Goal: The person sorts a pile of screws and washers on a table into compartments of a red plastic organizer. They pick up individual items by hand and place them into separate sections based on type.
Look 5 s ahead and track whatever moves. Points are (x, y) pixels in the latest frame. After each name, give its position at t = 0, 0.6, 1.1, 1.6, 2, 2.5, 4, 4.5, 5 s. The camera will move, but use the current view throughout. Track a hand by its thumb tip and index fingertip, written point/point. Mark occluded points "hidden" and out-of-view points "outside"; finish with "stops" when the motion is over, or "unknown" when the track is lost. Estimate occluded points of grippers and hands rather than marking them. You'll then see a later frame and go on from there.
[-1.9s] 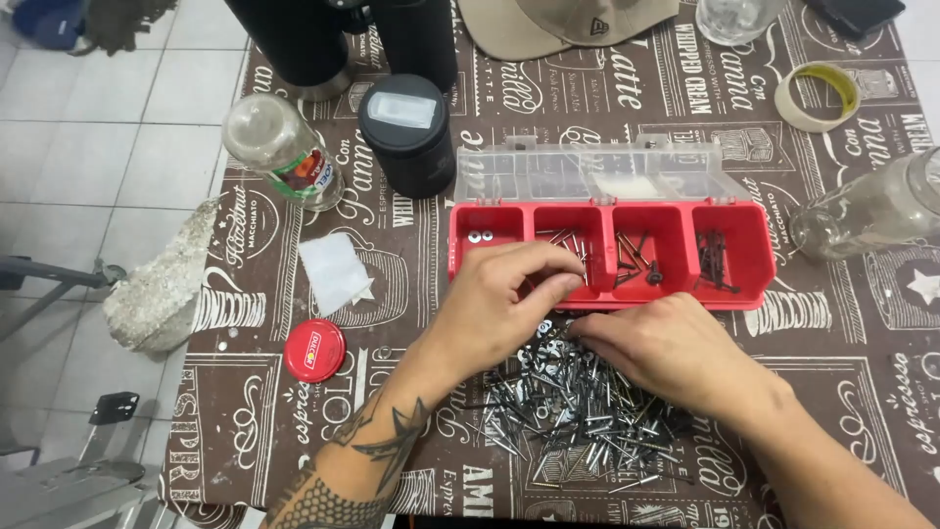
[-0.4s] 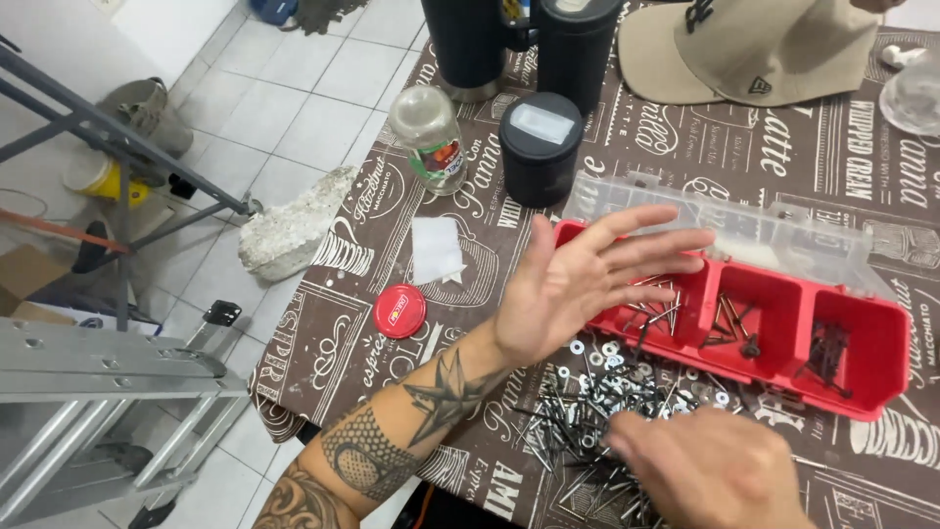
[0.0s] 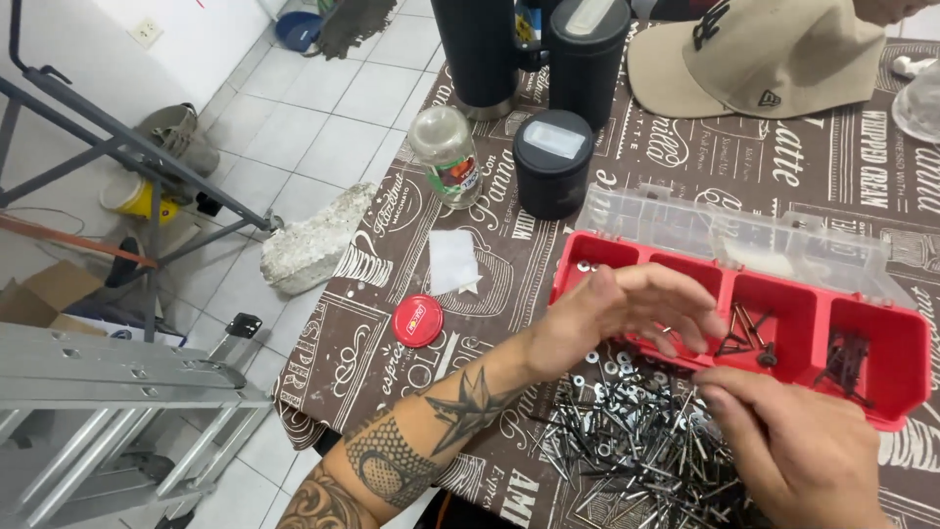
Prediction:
black screw: hidden hidden hidden hidden hidden (708, 364) hidden hidden (715, 382)
left hand: (615, 273)/(710, 309) (607, 235)/(651, 277) (637, 262)/(653, 299) (661, 286)/(657, 315) (678, 351)/(690, 356) (690, 381)/(695, 377) (643, 474)/(624, 448) (664, 453)/(633, 444) (682, 346)/(690, 342)
right hand: (717, 400)/(706, 376) (695, 391)/(698, 361) (628, 381)/(628, 375) (637, 408)/(648, 405) (685, 382)/(687, 375) (726, 375)/(712, 356) (695, 379)/(716, 377) (711, 378)/(719, 367) (721, 381)/(709, 364)

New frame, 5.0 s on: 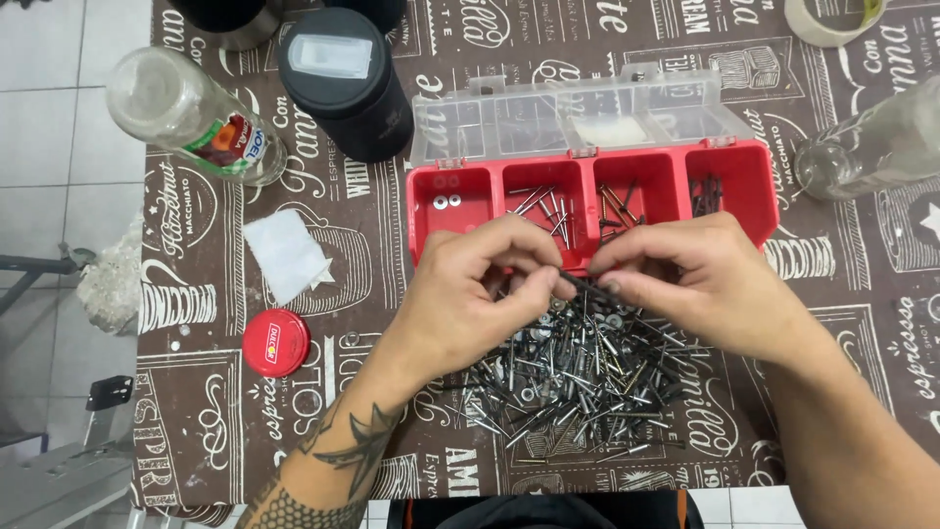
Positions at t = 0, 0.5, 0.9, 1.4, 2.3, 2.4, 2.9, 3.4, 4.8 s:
short black screw: (573, 279) (574, 237) (610, 241) stops
black screw: (599, 289) (618, 234) (728, 193) hidden hidden hidden hidden hidden hidden
black screw: hidden hidden hidden hidden (577, 258) (578, 249) (610, 230) hidden hidden
left hand: (555, 278)/(561, 272) (545, 247)/(550, 235) (592, 301)/(594, 299) (562, 307)/(569, 309) (575, 283)/(578, 263) (556, 268)/(564, 246) (562, 268)/(563, 229) (632, 395)/(664, 352) (606, 305)/(610, 290)
right hand: (604, 287)/(589, 273) (645, 268)/(636, 228) (755, 164)/(742, 168) (704, 165)/(718, 172) (596, 272)/(590, 248) (600, 258)/(596, 234) (619, 243)/(626, 245) (694, 191)/(705, 209) (625, 287)/(605, 270)

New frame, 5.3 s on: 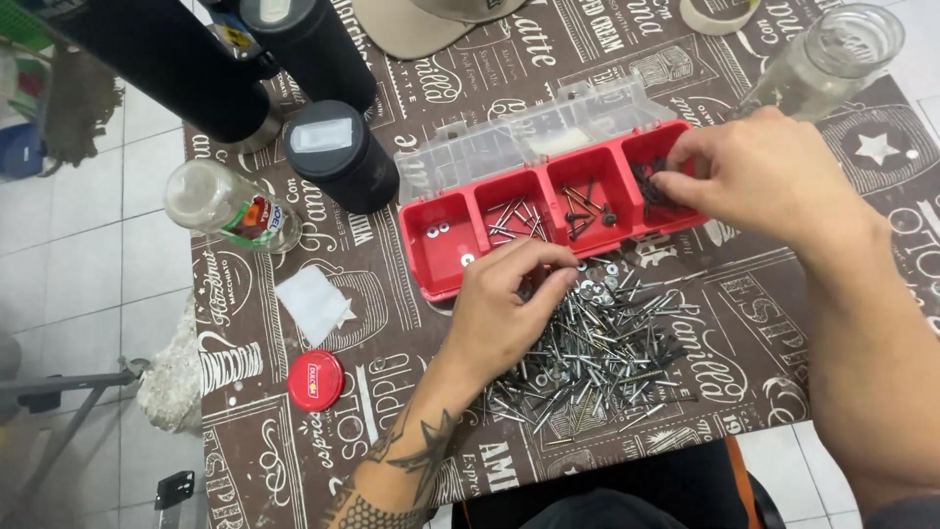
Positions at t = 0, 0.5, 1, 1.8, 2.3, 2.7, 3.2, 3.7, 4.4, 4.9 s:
silver rivet: hidden hidden hidden hidden hidden hidden (562, 259) (541, 227) hidden hidden
left hand: (573, 272)/(579, 266) (568, 271)/(573, 268) (574, 277)/(579, 274) (551, 264)/(561, 261) (522, 296)/(575, 272) (546, 304)/(557, 297) (557, 271)/(544, 279) (525, 246)/(521, 239) (526, 240)/(505, 242) (518, 236)/(508, 242)
right hand: (661, 178)/(678, 180) (622, 318)/(626, 299) (620, 345)/(631, 338) (673, 181)/(662, 175) (648, 178)/(653, 188) (599, 219)/(592, 215) (573, 262)/(562, 247) (587, 251)/(569, 217) (565, 286)/(554, 270) (569, 328)/(572, 314)

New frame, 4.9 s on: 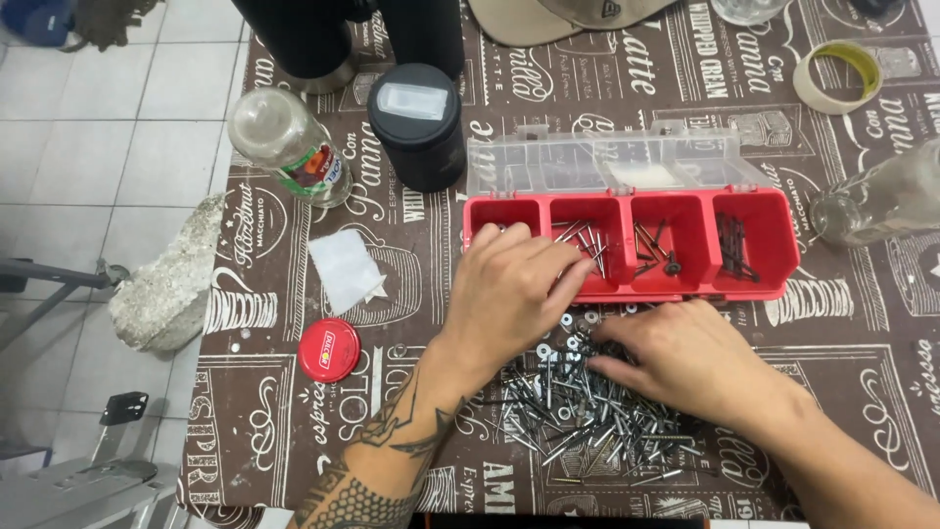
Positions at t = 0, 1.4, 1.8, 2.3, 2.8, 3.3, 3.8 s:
brass screw: hidden (644, 262) (622, 287) (721, 213) (676, 223) (652, 243) (652, 243)
left hand: (591, 264)/(577, 266) (601, 286)/(612, 257) (610, 292)/(629, 284) (603, 282)/(615, 274) (609, 287)/(619, 282) (579, 274)/(609, 251) (606, 292)/(618, 279)
right hand: (602, 365)/(605, 351) (677, 267)/(671, 257) (632, 296)/(623, 288) (727, 231)/(727, 228) (697, 235)/(690, 231) (649, 337)/(641, 323) (664, 372)/(682, 369)

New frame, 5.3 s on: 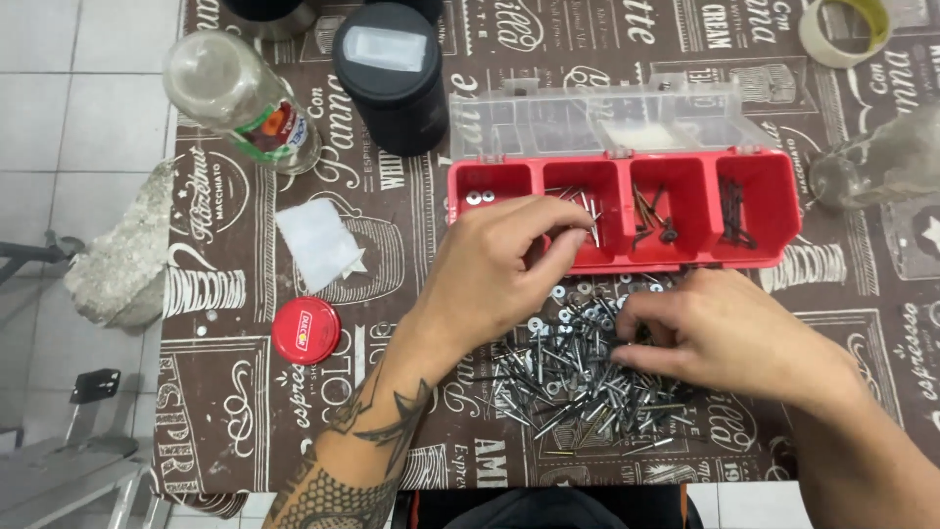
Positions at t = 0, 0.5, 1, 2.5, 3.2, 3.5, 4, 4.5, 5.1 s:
dark screw: hidden hidden hidden (619, 261) (701, 210) (652, 195) stops
left hand: (581, 234)/(593, 226) (575, 234)/(587, 216) (582, 240)/(593, 233) (612, 278)/(616, 263) (610, 273)/(615, 273) (614, 280)/(614, 288) (530, 189)/(498, 259) (524, 179)/(496, 253) (520, 180)/(503, 253)
right hand: (619, 365)/(632, 349) (562, 406)/(577, 393) (565, 410)/(600, 415) (639, 272)/(633, 249) (739, 174)/(750, 234) (752, 168)/(737, 195) (621, 315)/(592, 302) (553, 357)/(541, 333) (557, 344)/(546, 338)

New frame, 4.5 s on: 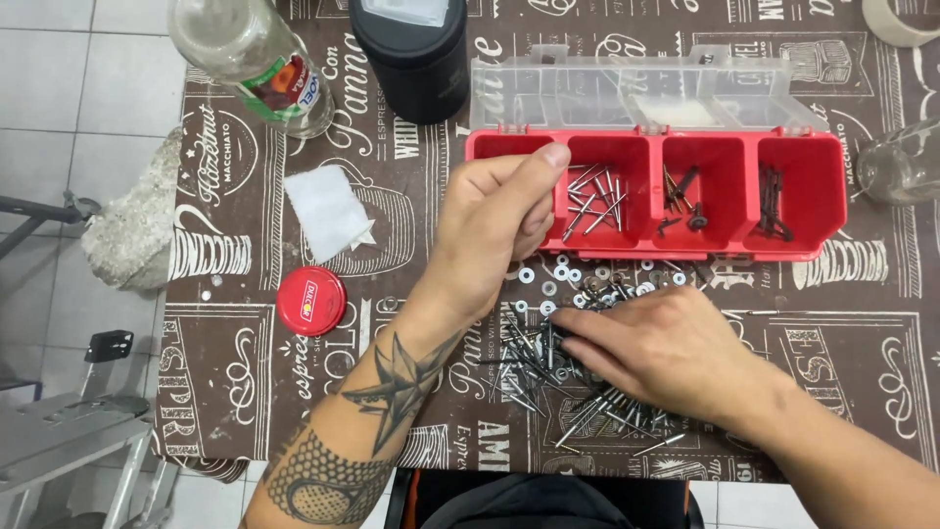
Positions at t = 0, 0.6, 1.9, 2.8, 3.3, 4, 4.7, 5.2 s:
left hand: (556, 151)/(519, 231) (552, 150)/(527, 230) (607, 224)/(578, 222) (596, 200)/(566, 229) (564, 185)/(546, 193) (565, 221)/(570, 204) (591, 225)/(586, 212) (598, 212)/(585, 217)
right hand: (568, 345)/(558, 320) (573, 332)/(562, 325) (659, 249)/(675, 234) (577, 280)/(583, 283) (588, 284)/(594, 303) (606, 306)/(622, 331) (584, 317)/(601, 325) (608, 266)/(616, 261)

